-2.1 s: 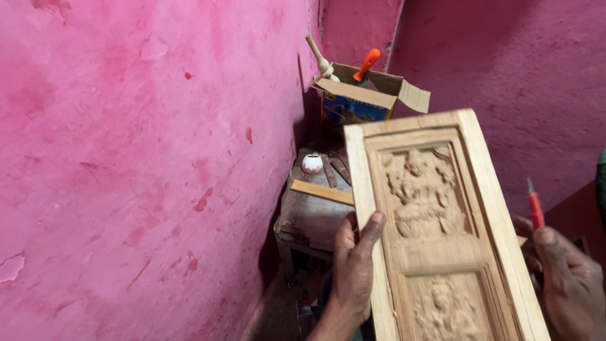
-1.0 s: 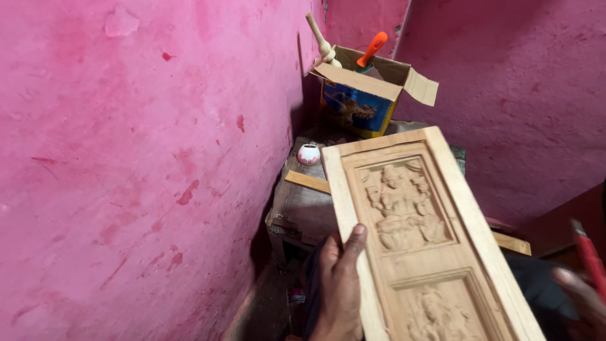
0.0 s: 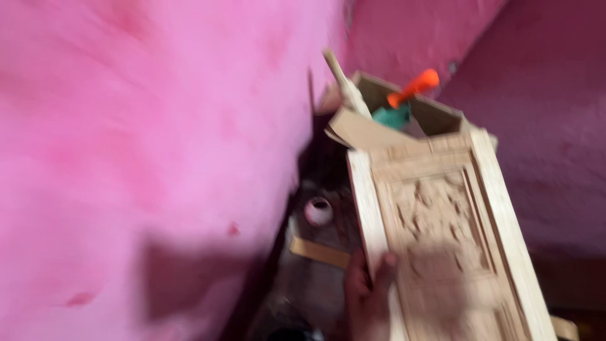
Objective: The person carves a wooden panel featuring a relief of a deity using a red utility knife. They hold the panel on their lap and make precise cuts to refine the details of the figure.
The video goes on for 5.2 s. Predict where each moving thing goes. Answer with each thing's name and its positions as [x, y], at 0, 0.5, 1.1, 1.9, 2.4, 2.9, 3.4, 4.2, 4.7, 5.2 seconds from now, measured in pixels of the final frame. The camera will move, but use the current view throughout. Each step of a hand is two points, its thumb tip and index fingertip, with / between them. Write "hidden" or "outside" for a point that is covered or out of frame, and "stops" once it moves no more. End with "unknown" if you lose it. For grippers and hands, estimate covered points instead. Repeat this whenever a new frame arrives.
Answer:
carved wooden panel: [447, 284] [498, 223] [478, 252] [488, 339] outside outside outside outside outside outside
red utility knife: hidden hidden [600, 280] outside outside outside outside outside outside outside
left hand: [390, 256]/[387, 242] [433, 193]/[430, 177] [444, 246]/[446, 240] outside/[440, 326] outside outside outside outside outside outside/[518, 306]
right hand: [477, 226]/[479, 229] [495, 241]/[494, 241] [564, 301]/[556, 293] outside outside outside outside outside outside outside

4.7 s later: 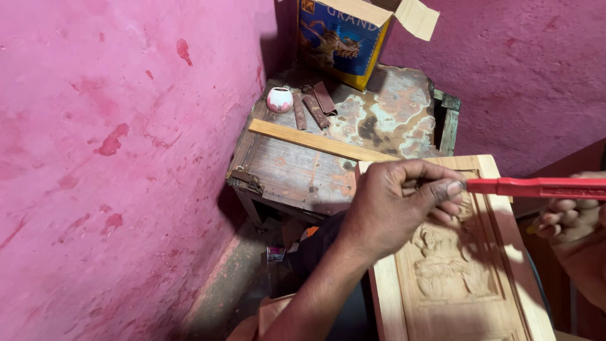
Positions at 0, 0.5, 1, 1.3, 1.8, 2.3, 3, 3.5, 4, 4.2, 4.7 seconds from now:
carved wooden panel: [454, 294] [457, 274] [454, 270] [454, 268] [452, 267] [452, 273] [450, 274] [454, 279] [452, 292] [453, 293] [451, 301]
red utility knife: [544, 188] [546, 209] [546, 242] [547, 231] [541, 233] [541, 247] [521, 270] [543, 254] [535, 239] [535, 240] [532, 230]
left hand: [454, 181]/[462, 182] [415, 177]/[394, 144] [409, 186]/[389, 150] [410, 180]/[388, 152] [409, 180]/[389, 150] [410, 179]/[389, 152] [411, 178]/[391, 152] [417, 188]/[404, 146] [416, 192]/[408, 153] stops
right hand: [573, 199]/[548, 191] [498, 203]/[488, 189] [506, 220]/[495, 213] [499, 220]/[493, 216] [504, 219]/[493, 229] [498, 231]/[502, 238] [480, 245]/[483, 245] [507, 239]/[499, 247] [480, 229]/[463, 220] [485, 237]/[467, 237] [487, 233]/[472, 224]

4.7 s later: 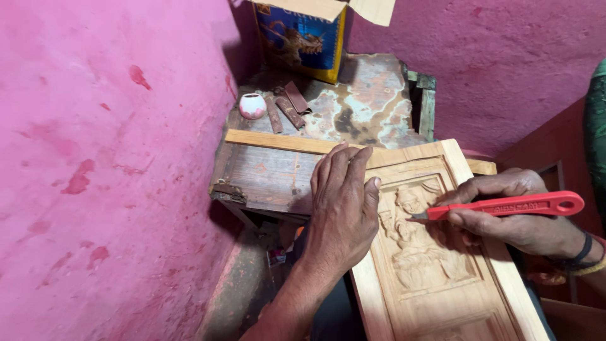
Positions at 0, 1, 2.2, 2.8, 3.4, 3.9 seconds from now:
carved wooden panel: [441, 284] [435, 270] [432, 265] stops
red utility knife: [504, 207] [499, 205] [483, 205] stops
left hand: [377, 184]/[367, 148] [354, 164]/[368, 147] [350, 166]/[368, 149] [349, 166]/[367, 149] [348, 166]/[366, 150] [344, 166]/[367, 149]
right hand: [462, 215]/[448, 208] [450, 216]/[442, 216] [431, 214]/[432, 211] [474, 191]/[444, 208] [452, 205]/[437, 208] [449, 213]/[437, 212]

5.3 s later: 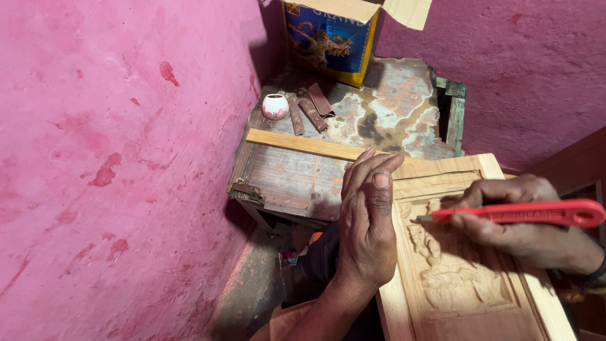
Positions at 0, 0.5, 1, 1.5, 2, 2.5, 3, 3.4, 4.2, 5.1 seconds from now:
red utility knife: [513, 214] [513, 216] [515, 218] [514, 220] [501, 188] [496, 188] [502, 189] [495, 192] [496, 195] [500, 190]
right hand: [465, 223]/[458, 220] [465, 225]/[461, 220] [486, 200]/[464, 214] [478, 220]/[471, 216] [457, 193]/[451, 186] [463, 199]/[454, 195] [463, 192]/[454, 196] [454, 204]/[454, 202] [456, 206]/[450, 204] [454, 202]/[455, 198]

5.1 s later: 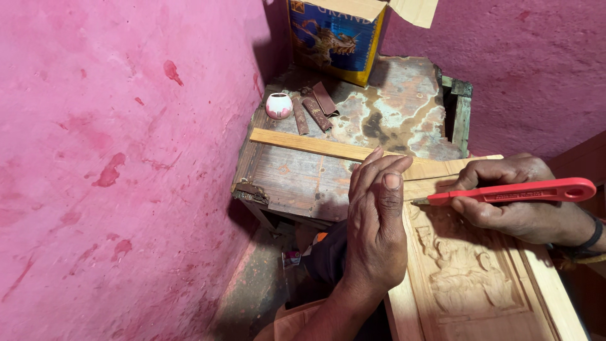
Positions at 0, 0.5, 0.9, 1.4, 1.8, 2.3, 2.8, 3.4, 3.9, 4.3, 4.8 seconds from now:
carved wooden panel: [478, 289] [478, 289] [479, 291] [479, 293] [478, 293] [478, 293] [478, 294] [480, 296] [480, 297] [482, 307] [481, 311]
red utility knife: [508, 193] [503, 194] [504, 194] [504, 195] [503, 194] [502, 194] [505, 193] [508, 192] [508, 193] [529, 183] [576, 263]
left hand: [389, 176]/[409, 159] [389, 175]/[409, 160] [389, 176]/[409, 161] [391, 176]/[410, 162] [390, 177]/[409, 162] [389, 175]/[408, 161] [388, 176]/[410, 161] [390, 176]/[410, 160] [388, 177]/[408, 160] [398, 182]/[362, 157] [412, 170]/[364, 141]
right hand: [460, 205]/[460, 201] [460, 204]/[457, 201] [461, 205]/[457, 203] [460, 209]/[460, 203] [460, 207]/[459, 203] [458, 209]/[461, 207] [459, 205]/[463, 204] [458, 203]/[463, 204] [462, 203]/[467, 204] [477, 188]/[468, 189] [511, 255]/[492, 246]

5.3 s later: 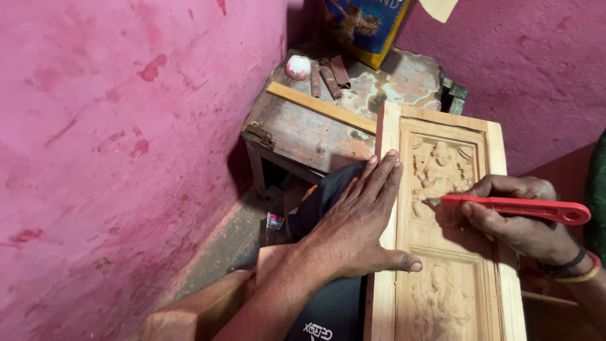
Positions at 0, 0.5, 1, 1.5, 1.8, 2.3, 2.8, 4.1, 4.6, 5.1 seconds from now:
carved wooden panel: [443, 241] [444, 243] [440, 241] [443, 235] [443, 238] [447, 236] [443, 234] stops
red utility knife: [511, 207] [507, 210] [497, 214] [564, 177] [558, 172] [548, 164] [533, 168] [510, 227] [513, 216] [511, 217]
left hand: [416, 272]/[391, 163] [424, 253]/[392, 160] [422, 252]/[389, 160] [423, 255]/[391, 162] [426, 258]/[391, 163] [426, 266]/[384, 156] [421, 263]/[376, 158] [423, 268]/[381, 165] [428, 267]/[382, 173] [426, 266]/[377, 165]
right hand: [466, 207]/[463, 205] [465, 211]/[467, 208] [455, 216]/[449, 211] [513, 174]/[505, 179] [596, 147]/[570, 151] [533, 146]/[508, 156] [522, 160]/[500, 167] [471, 215]/[455, 213] [471, 205]/[457, 201] [467, 218]/[457, 206]

